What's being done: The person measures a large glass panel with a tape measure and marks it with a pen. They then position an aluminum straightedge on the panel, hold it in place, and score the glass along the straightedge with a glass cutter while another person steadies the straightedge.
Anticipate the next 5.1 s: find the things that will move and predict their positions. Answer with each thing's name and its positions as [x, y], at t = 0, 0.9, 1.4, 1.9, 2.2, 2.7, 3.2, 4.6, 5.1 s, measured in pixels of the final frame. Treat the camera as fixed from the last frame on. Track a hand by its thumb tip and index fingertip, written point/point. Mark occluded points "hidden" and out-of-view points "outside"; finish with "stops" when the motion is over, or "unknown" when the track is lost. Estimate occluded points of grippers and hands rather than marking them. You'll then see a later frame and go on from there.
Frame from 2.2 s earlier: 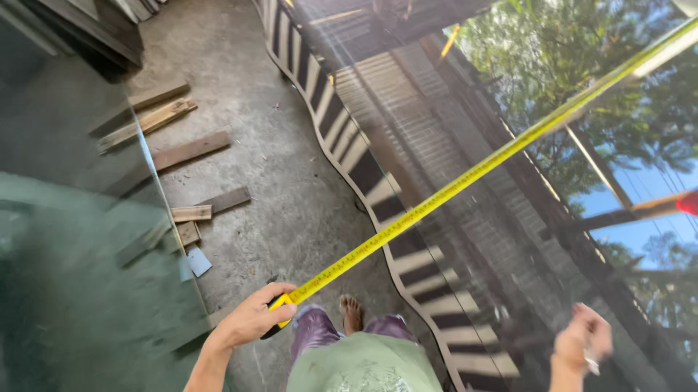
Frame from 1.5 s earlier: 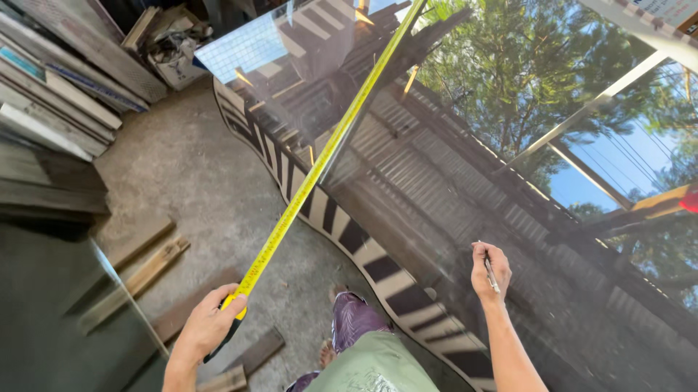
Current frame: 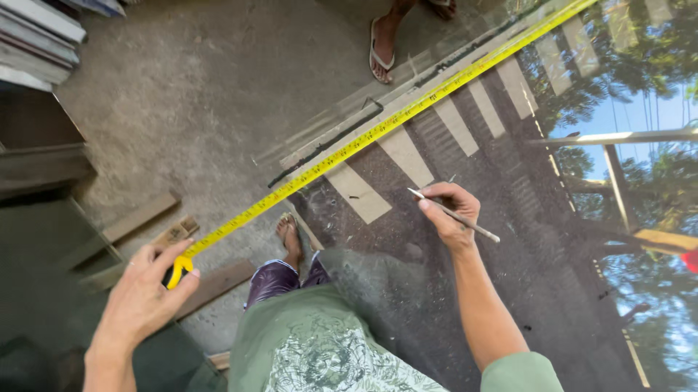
yellow and black tape measure: [174, 270] [165, 272] [158, 278] [154, 263] [158, 254] [160, 248] [163, 246] [335, 332] outside
thin metal marking pen: [454, 215] [444, 137] [438, 132] [425, 130] [424, 125] [425, 120] [427, 122] [452, 294] outside
left hand: [197, 275]/[189, 240] [194, 274]/[179, 248] [189, 280]/[172, 252] [187, 266]/[169, 239] [187, 256]/[171, 229] [188, 253]/[174, 225] [190, 252]/[176, 225] [368, 318]/[376, 310] outside
right hand: [424, 201]/[427, 192] [409, 125]/[416, 126] [402, 123]/[408, 123] [393, 114]/[400, 116] [393, 108]/[400, 110] [395, 105]/[403, 107] [397, 105]/[405, 108] [443, 293]/[436, 286] outside

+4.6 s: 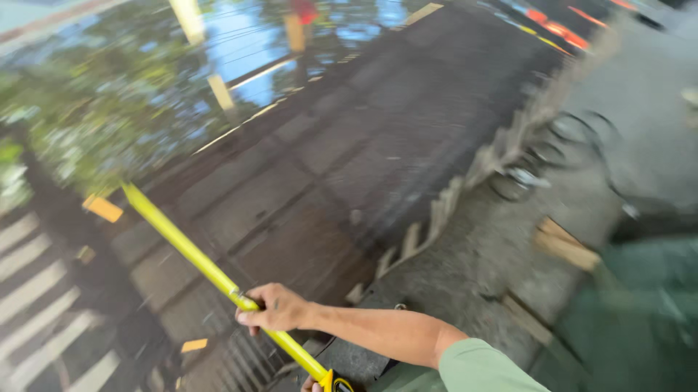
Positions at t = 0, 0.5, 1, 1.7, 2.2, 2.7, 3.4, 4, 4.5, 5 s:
yellow and black tape measure: [336, 383] [452, 268] [555, 148] [535, 34] [539, 45] [584, 8] outside outside stops
thin metal marking pen: [246, 302] [466, 223] [596, 222] [689, 168] [670, 62] [630, 12] outside stops
left hand: [315, 352]/[315, 338] [458, 244]/[455, 236] [572, 130]/[563, 125] [556, 27]/[551, 21] [559, 33]/[541, 19] outside outside outside outside outside
right hand: [241, 315]/[242, 317] [497, 211]/[496, 215] [598, 194]/[601, 205] [693, 143]/[691, 152] [681, 47]/[676, 45] outside outside outside outside outside

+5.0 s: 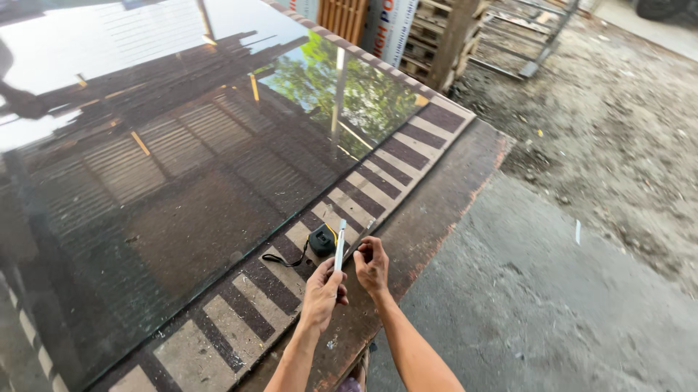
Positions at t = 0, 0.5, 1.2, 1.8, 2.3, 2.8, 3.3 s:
silver glass cutter with brass knob: [339, 249] [398, 260] [407, 233] [392, 237] [407, 250] [429, 256] [415, 228]
left hand: [341, 268]/[341, 255] [398, 281]/[386, 266] [416, 263]/[408, 266] [402, 263]/[394, 268] [410, 275]/[410, 284] [432, 276]/[437, 287] [426, 257]/[427, 272]
right hand: [353, 236]/[360, 224] [377, 262]/[379, 241] [390, 221]/[392, 208] [372, 217]/[371, 204] [395, 213]/[398, 209] [423, 213]/[425, 219] [406, 189]/[404, 190]

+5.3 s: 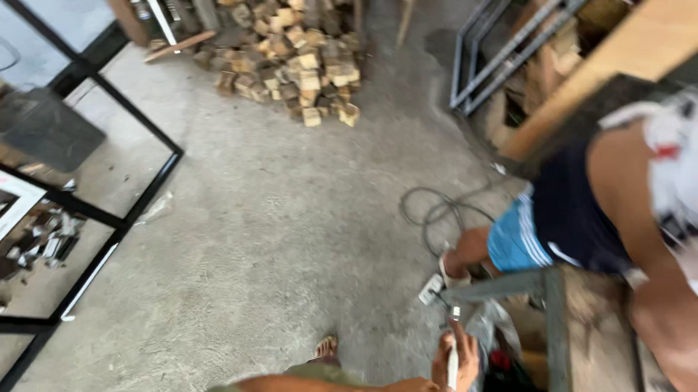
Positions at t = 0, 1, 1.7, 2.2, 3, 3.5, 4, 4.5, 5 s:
silver glass cutter with brass knob: [453, 354] [402, 62] [408, 65] [404, 59] [554, 93] [687, 164] outside outside outside
small white cap: hidden outside outside outside [515, 28] [674, 102] outside outside outside
left hand: outside [304, 111]/[300, 111] outside outside [487, 68]/[493, 64] [625, 135]/[634, 138] outside outside outside
right hand: [446, 320]/[453, 307] [401, 45]/[390, 49] [408, 50]/[403, 65] [407, 50]/[403, 59] [565, 87]/[567, 88] outside outside outside outside

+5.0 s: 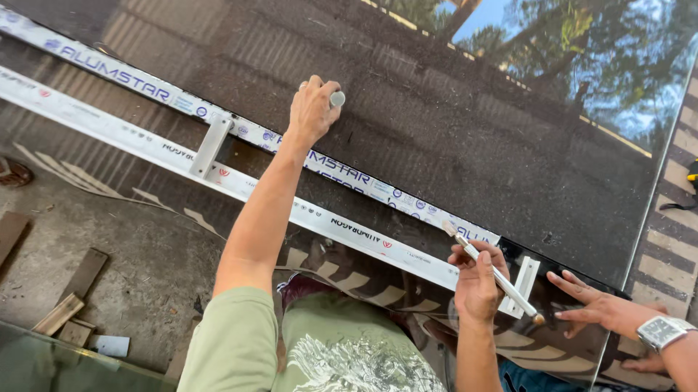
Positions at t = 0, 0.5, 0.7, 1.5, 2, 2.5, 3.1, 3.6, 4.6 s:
silver glass cutter with brass knob: [494, 273] [456, 206] [459, 205] [453, 207] [454, 226] [452, 230] [452, 217] [445, 190] [414, 106]
long double-rail aluminum straightedge: [240, 158] [247, 166] [247, 163] [245, 168] [248, 175] stops
left hand: [342, 100]/[343, 78] [357, 172]/[355, 145] [337, 173]/[335, 142] [351, 171]/[343, 156] [355, 189]/[347, 158] [354, 194]/[344, 165] [195, 300]/[212, 307] [292, 342]/[291, 348] [296, 354]/[296, 350]
right hand: [487, 255]/[475, 244] [443, 193]/[435, 184] [445, 190]/[437, 182] [441, 193]/[434, 186] [444, 214]/[439, 207] [443, 218]/[436, 210] [445, 210]/[436, 206] [456, 180]/[438, 182] [389, 108]/[389, 103]

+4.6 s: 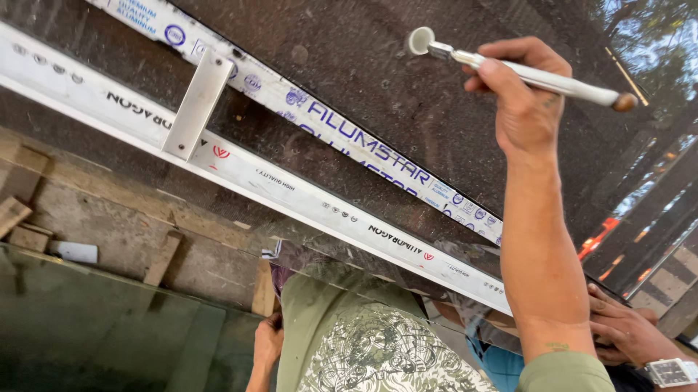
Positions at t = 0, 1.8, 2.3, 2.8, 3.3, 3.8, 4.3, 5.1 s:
silver glass cutter with brass knob: [526, 74] [689, 338] [675, 328] [656, 328] [528, 242] [430, 171] [515, 198] [499, 83]
right hand: [485, 65]/[484, 55] [613, 321]/[552, 292] [625, 321]/[557, 291] [559, 333]/[543, 303] [496, 228]/[499, 218] [397, 160]/[398, 146] [480, 188]/[482, 178] [450, 64]/[452, 58]

